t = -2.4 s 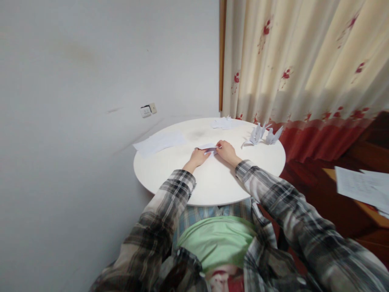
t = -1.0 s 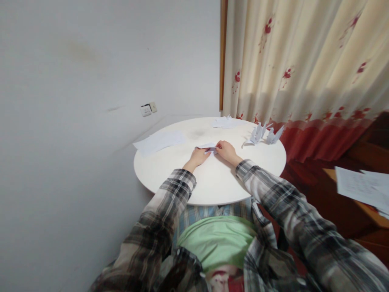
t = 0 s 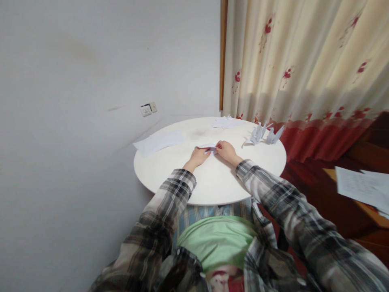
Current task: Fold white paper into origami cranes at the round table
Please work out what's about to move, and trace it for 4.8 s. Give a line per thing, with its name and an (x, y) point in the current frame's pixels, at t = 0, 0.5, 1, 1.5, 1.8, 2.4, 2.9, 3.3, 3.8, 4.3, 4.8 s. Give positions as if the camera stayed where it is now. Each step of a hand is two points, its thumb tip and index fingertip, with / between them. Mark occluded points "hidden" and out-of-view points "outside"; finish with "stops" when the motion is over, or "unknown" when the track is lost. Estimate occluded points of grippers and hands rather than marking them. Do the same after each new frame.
left hand: (210, 152)/(211, 149) (210, 152)/(212, 149) (212, 154)/(213, 149) (213, 154)/(213, 150) (213, 152)/(210, 149) (213, 153)/(206, 143) (213, 151)/(204, 141) (214, 153)/(206, 142) (214, 149)/(212, 147) (212, 149)/(214, 150) (211, 149)/(214, 151)

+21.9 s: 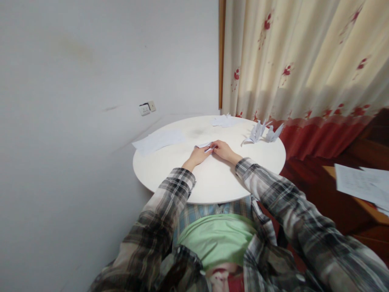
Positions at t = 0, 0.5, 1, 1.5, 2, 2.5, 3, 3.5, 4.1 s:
left hand: (212, 150)/(212, 148) (212, 150)/(211, 148) (212, 150)/(211, 149) (212, 150)/(209, 143) (212, 149)/(206, 140) (212, 148)/(212, 148) stops
right hand: (216, 149)/(210, 148) (216, 150)/(210, 148) (216, 150)/(210, 148) (215, 149)/(208, 142) (215, 146)/(209, 139) (214, 145)/(208, 141) (213, 150)/(210, 148) (213, 148)/(211, 140) (218, 148)/(209, 143)

